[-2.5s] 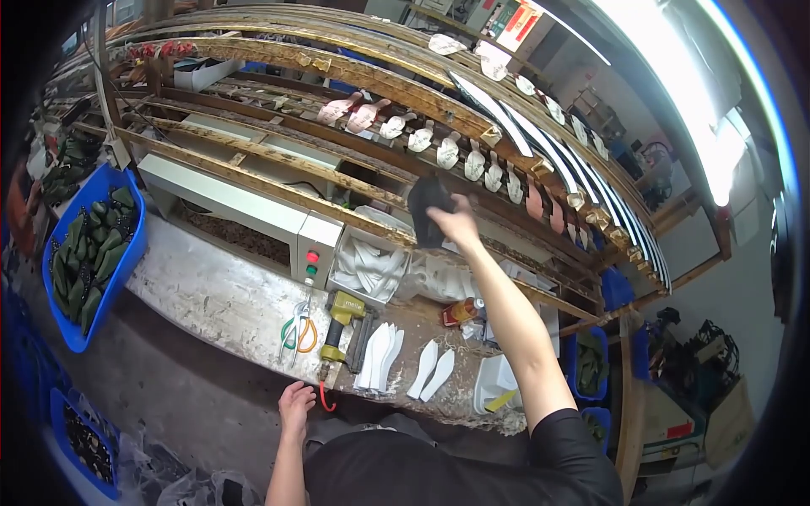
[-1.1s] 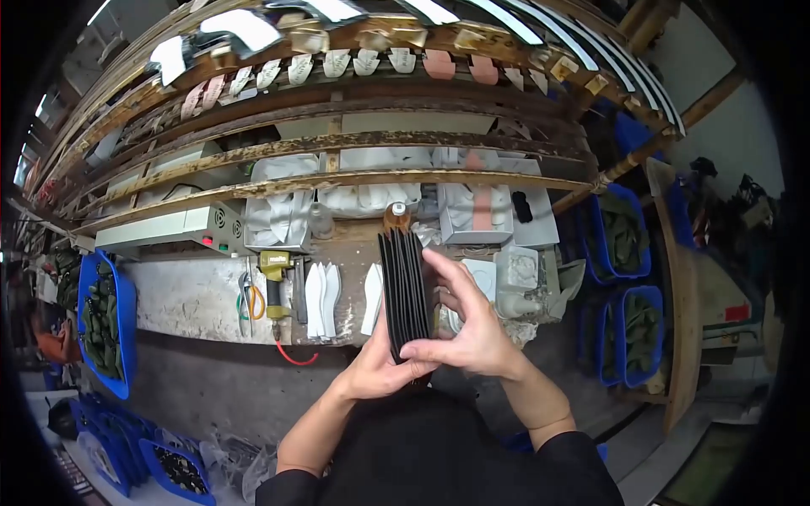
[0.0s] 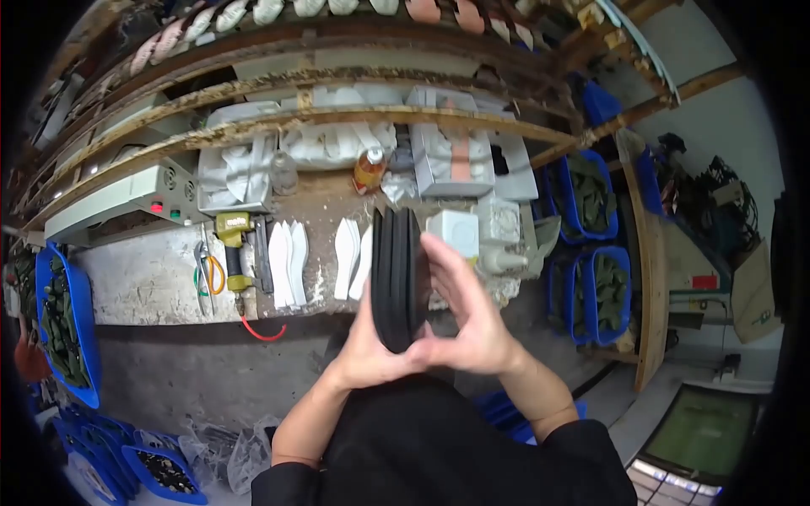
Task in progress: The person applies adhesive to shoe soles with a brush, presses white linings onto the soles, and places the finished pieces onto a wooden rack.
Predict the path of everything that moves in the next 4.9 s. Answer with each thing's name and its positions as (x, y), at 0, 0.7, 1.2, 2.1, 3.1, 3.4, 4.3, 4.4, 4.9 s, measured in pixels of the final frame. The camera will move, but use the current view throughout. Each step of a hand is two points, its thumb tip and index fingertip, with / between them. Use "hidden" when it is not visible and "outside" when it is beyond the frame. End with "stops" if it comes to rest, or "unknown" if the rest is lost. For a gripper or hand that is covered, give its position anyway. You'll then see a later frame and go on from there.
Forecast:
stack of black shoe soles: (396, 278) (303, 322) (299, 311) (315, 334) (315, 326) (297, 322) (306, 337) (296, 332) (307, 333)
yellow glue brush: hidden (471, 284) (471, 291) (477, 291) (368, 338) (371, 321) (454, 316) (419, 316) (429, 305)
single black shoe sole: hidden (303, 322) (300, 312) (317, 334) (338, 319) (320, 317) (326, 334) (318, 330) (333, 333)
left hand: (427, 357)/(411, 272) (272, 350)/(310, 289) (268, 342)/(305, 285) (310, 366)/(317, 307) (330, 395)/(327, 292) (317, 408)/(302, 289) (324, 426)/(304, 313) (326, 426)/(298, 315) (338, 422)/(299, 305)
right hand: (411, 340)/(433, 232) (469, 280)/(471, 275) (469, 282)/(467, 279) (481, 283)/(477, 277) (398, 338)/(369, 341) (392, 353)/(359, 352) (450, 284)/(435, 261) (436, 294)/(418, 276) (420, 331)/(391, 322)

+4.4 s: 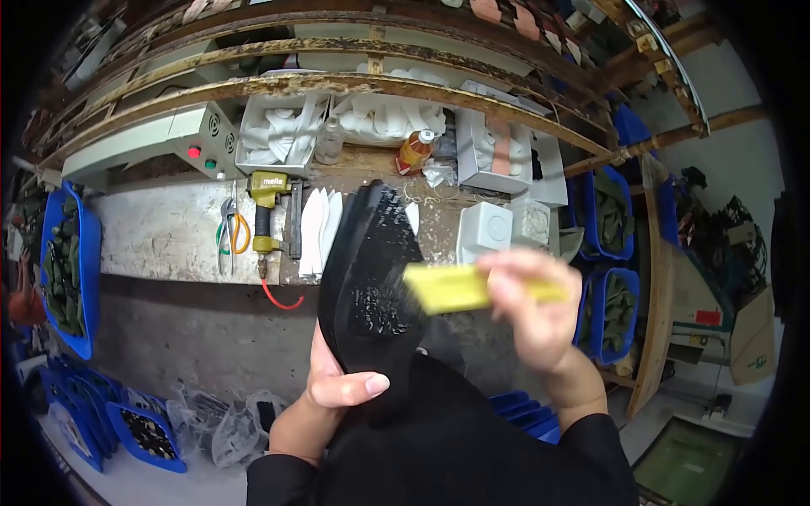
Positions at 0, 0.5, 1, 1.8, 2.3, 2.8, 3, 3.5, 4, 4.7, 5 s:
stack of black shoe soles: (358, 285) (371, 285) (347, 288) (315, 258) (332, 261) (340, 261) (346, 257) (327, 243) (316, 245) (256, 269) (257, 269)
yellow glue brush: (475, 287) (488, 274) (382, 320) (418, 381) (402, 343) (409, 360) (366, 246) (438, 227) (337, 309) (332, 217) (333, 231)
single black shoe sole: (382, 285) (399, 288) (365, 281) (318, 255) (327, 263) (336, 259) (344, 257) (330, 241) (322, 239) (256, 263) (256, 264)
left hand: (374, 389)/(361, 267) (390, 385)/(364, 257) (337, 336)/(337, 227) (273, 240)/(283, 198) (287, 223)/(314, 187) (295, 228)/(328, 183) (295, 232)/(332, 183) (277, 239)/(319, 190) (272, 238)/(298, 197) (230, 270)/(249, 239) (233, 272)/(251, 240)
right hand: (514, 255)/(503, 234) (511, 279)/(493, 263) (418, 351)/(397, 358) (432, 380)/(425, 384) (434, 378)/(431, 358) (424, 358)/(415, 349) (403, 276)/(397, 267) (449, 238)/(432, 213) (388, 325)/(357, 322) (338, 215)/(336, 212) (338, 226)/(337, 224)

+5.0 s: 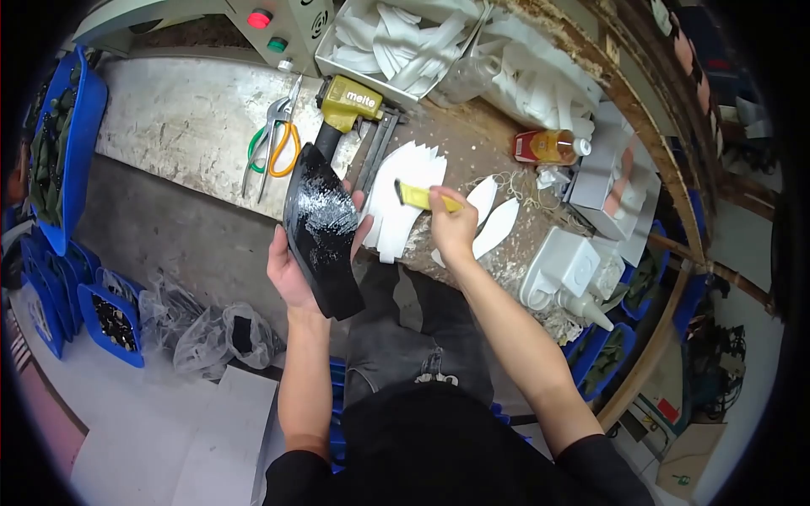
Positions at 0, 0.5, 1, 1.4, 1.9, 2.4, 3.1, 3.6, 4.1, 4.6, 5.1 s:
stack of black shoe soles: (321, 231) (401, 256) (543, 351) (521, 340) (592, 332) (698, 295) (706, 257) (711, 275) (590, 319) (528, 351) (553, 358)
yellow glue brush: (425, 199) (528, 298) (663, 390) (700, 460) (624, 443) (666, 384) (694, 314) (686, 319) (573, 346) (546, 314) (616, 396)
white sole lining: (404, 209) (456, 306) (584, 422) (542, 389) (653, 361) (708, 312) (720, 277) (715, 273) hidden hidden hidden
single black shoe sole: (325, 229) (434, 267) (578, 392) (555, 381) (626, 340) (709, 315) (719, 276) (715, 272) hidden hidden hidden
left hand: (283, 227)/(322, 181) (372, 274)/(415, 200) (496, 419)/(583, 307) (486, 404)/(536, 306) (605, 301)/(629, 267) (703, 285)/(714, 268) (722, 244)/(718, 238) (724, 265)/(718, 255) (609, 300)/(602, 258) (529, 367)/(532, 293) (532, 394)/(558, 339)
right hand: (436, 196)/(433, 191) (557, 289)/(539, 262) (675, 387)/(682, 365) (705, 454)/(726, 444) (632, 448)/(634, 453) (659, 389)/(672, 350) (695, 303)/(700, 303) (691, 306)/(692, 306) (577, 344)/(574, 340) (545, 317)/(543, 310) (618, 403)/(626, 386)

